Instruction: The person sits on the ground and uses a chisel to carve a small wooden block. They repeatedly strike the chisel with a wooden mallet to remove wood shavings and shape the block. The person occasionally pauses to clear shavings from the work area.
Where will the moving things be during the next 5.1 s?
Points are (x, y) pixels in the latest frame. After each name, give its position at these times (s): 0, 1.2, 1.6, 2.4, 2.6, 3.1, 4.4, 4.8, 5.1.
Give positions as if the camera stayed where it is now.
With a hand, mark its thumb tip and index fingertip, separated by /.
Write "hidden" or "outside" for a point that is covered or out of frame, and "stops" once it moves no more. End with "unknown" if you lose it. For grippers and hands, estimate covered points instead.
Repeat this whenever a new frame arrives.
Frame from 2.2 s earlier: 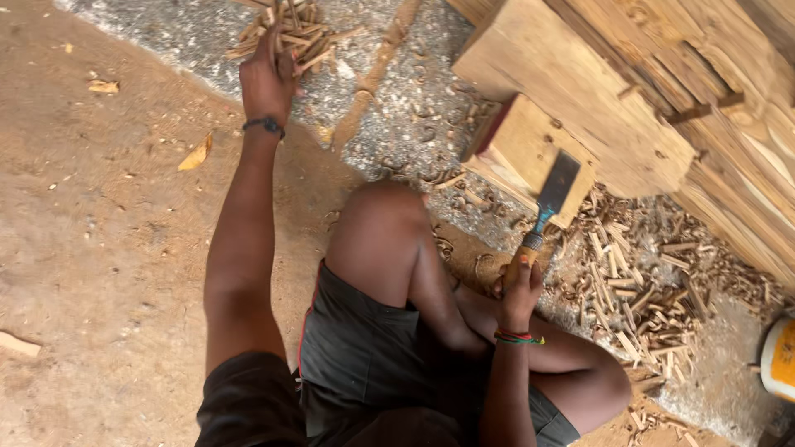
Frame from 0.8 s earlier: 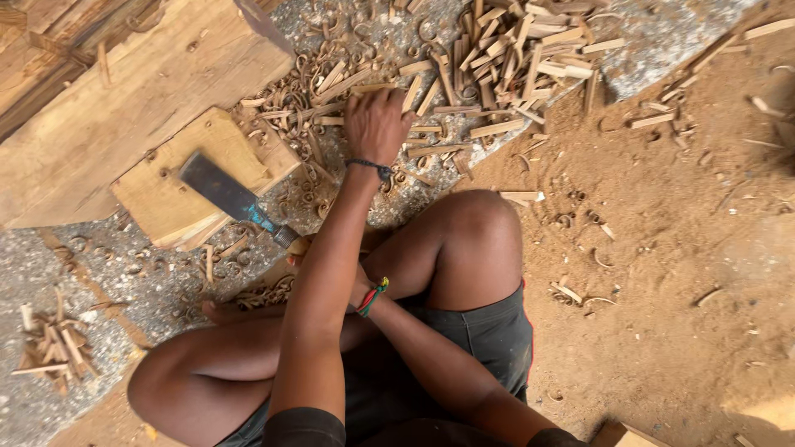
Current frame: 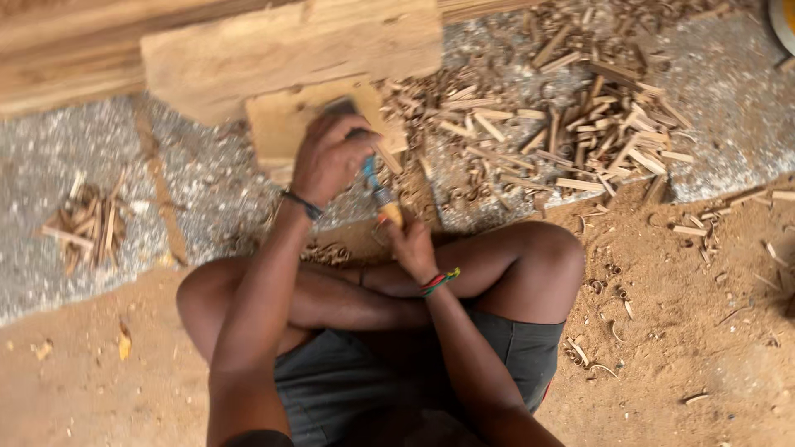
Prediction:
wide chisel with wooden handle: (373, 180) (384, 166) (389, 167) (385, 184) (381, 183) (388, 187) (376, 181) (377, 155) (377, 153)
small thin wooden stick: (388, 158) (329, 96) (336, 88) stops
left hand: (369, 153)/(379, 144) (353, 127)/(332, 100) (351, 117)/(337, 95) (426, 174)/(425, 115) (433, 187)/(439, 127) (437, 186)/(437, 134) (426, 189)/(436, 127) (424, 159)/(431, 98) (418, 141)/(401, 88)
right hand: (388, 217)/(389, 212) (386, 211)/(390, 218) (392, 213)/(394, 222) (386, 225)/(390, 228) (396, 218)/(389, 229) (409, 216)/(395, 230) (383, 213)/(376, 231) (381, 180)/(377, 192) (398, 172)/(384, 187)

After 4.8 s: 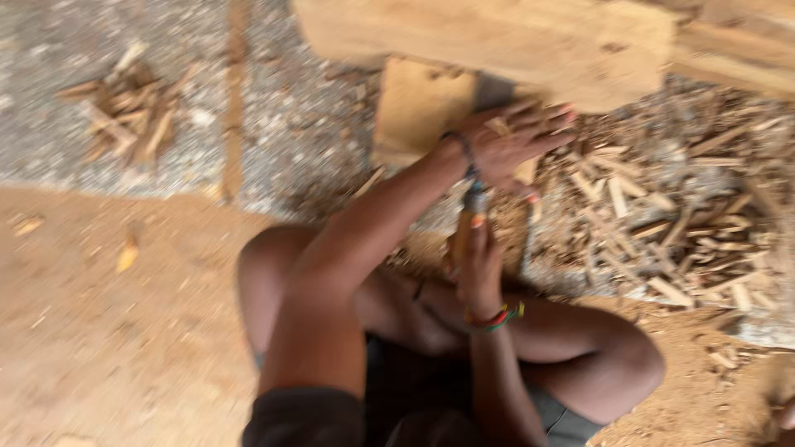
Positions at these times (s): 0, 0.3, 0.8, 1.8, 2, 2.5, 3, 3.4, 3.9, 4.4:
wide chisel with wooden handle: (481, 174) (488, 177) (581, 239) (502, 231) stops
small thin wooden stick: (471, 81) (472, 82) (473, 85) (494, 87) stops
left hand: (533, 202)/(568, 133) (535, 181)/(556, 120) (470, 138)/(469, 94) (552, 208)/(571, 147) (565, 235)/(588, 188) (565, 223)/(584, 181) (566, 228)/(546, 212) (564, 225)/(545, 213) stops
right hand: (482, 212)/(465, 216) (507, 214)/(478, 218) (572, 285)/(540, 280) (511, 277)/(487, 279) (507, 280)/(484, 281) stops

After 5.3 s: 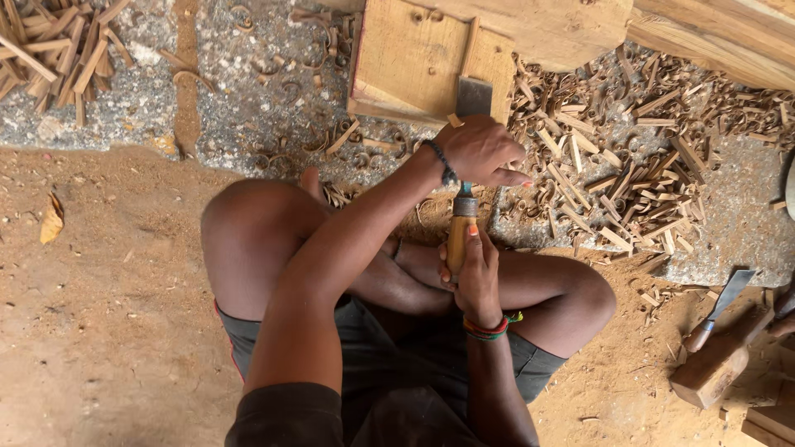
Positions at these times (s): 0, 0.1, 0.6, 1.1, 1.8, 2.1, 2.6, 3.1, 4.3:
wide chisel with wooden handle: (467, 186) (470, 181) (469, 179) (465, 154) (475, 131) (582, 167) (555, 188) (528, 187) (494, 187)
left hand: (528, 182)/(497, 164) (529, 185)/(503, 163) (525, 188)/(554, 126) (524, 181)/(558, 106) (500, 163)/(509, 124) (461, 133)/(464, 99) (442, 43)/(461, 33) (450, 51)/outside (537, 210)/(565, 158)
right hand: (477, 223)/(453, 229) (476, 222)/(452, 230) (478, 218)/(456, 223) (470, 196)/(448, 206) (480, 175)/(458, 178) (563, 211)/(539, 196) (550, 232)/(524, 232) (523, 231)/(501, 227) (506, 233)/(481, 234)

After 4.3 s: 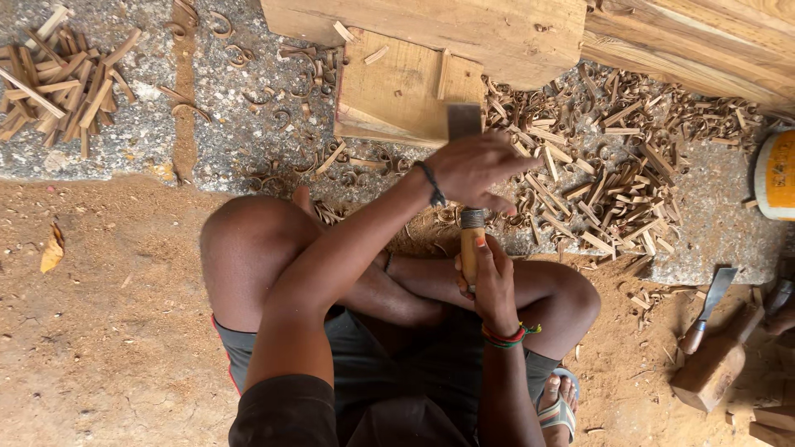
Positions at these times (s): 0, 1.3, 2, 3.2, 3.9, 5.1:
wide chisel with wooden handle: (470, 195) (460, 192) (452, 184) (449, 152) (490, 192) (490, 200)
left hand: (513, 214)/(533, 164) (508, 209)/(476, 184) (504, 190)/(466, 173) (506, 162)/(471, 144) (456, 110)/(452, 79) (451, 116)/(451, 54)
right hand: (484, 236)/(462, 241) (470, 229)/(450, 239) (455, 218)/(439, 228) (450, 190)/(434, 195) (486, 232)/(469, 239) (487, 242)/(473, 247)

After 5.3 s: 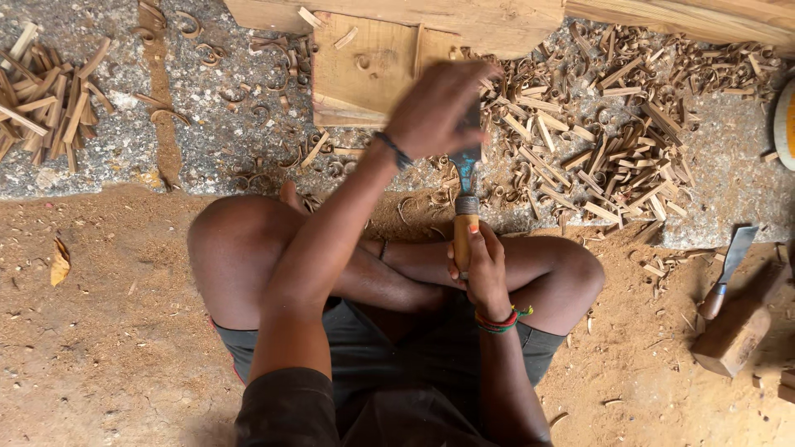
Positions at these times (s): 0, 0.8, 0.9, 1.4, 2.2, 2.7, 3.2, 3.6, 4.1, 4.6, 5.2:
wide chisel with wooden handle: (466, 179) (452, 180) (451, 179) (440, 173) (439, 155) (444, 131) (445, 128) (483, 171) (467, 181) (470, 191) (465, 189)
left hand: (493, 135)/(495, 67) (503, 173)/(475, 167) (501, 168)/(468, 165) (489, 158)/(463, 159) (492, 132)/(470, 132) (499, 110)/(492, 99) (465, 109)/(463, 84) (434, 102)/(423, 66) (431, 89)/(425, 65) (425, 90)/(427, 50) (493, 147)/(493, 92)
right hand: (475, 225)/(457, 229) (467, 217)/(448, 228) (467, 218)/(448, 230) (446, 210)/(432, 222) (444, 188)/(429, 197) (447, 169)/(433, 181) (461, 168)/(437, 175) (474, 217)/(462, 222) (454, 233)/(457, 233) (460, 247)/(462, 244) (485, 231)/(464, 241)

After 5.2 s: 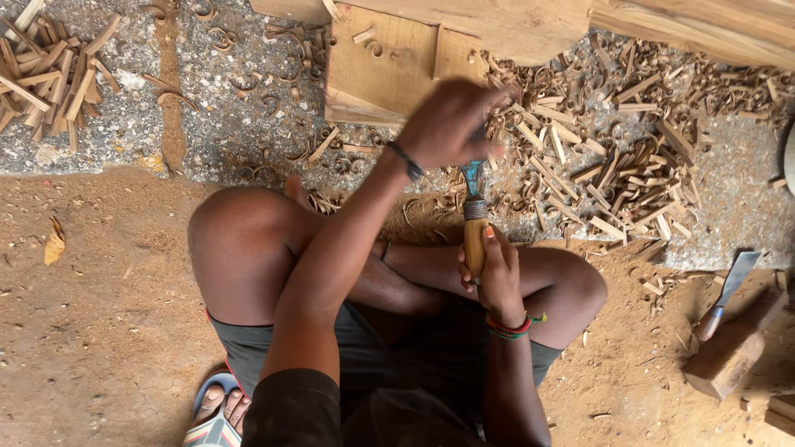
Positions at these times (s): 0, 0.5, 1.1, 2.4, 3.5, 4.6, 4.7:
wide chisel with wooden handle: (473, 184) (467, 180) (461, 173) (456, 140) (480, 178) (467, 168) (465, 169)
left hand: (506, 142)/(512, 85) (516, 161)/(483, 161) (511, 155)/(477, 152) (511, 130)/(474, 117) (529, 179)/(497, 177) (518, 158)/(497, 157) (516, 160)/(488, 159)
right hand: (491, 227)/(469, 236) (486, 222)/(464, 228) (471, 217)/(450, 225) (458, 178)/(441, 186) (493, 220)/(473, 224) (477, 206)/(459, 214) (473, 206)/(455, 215)

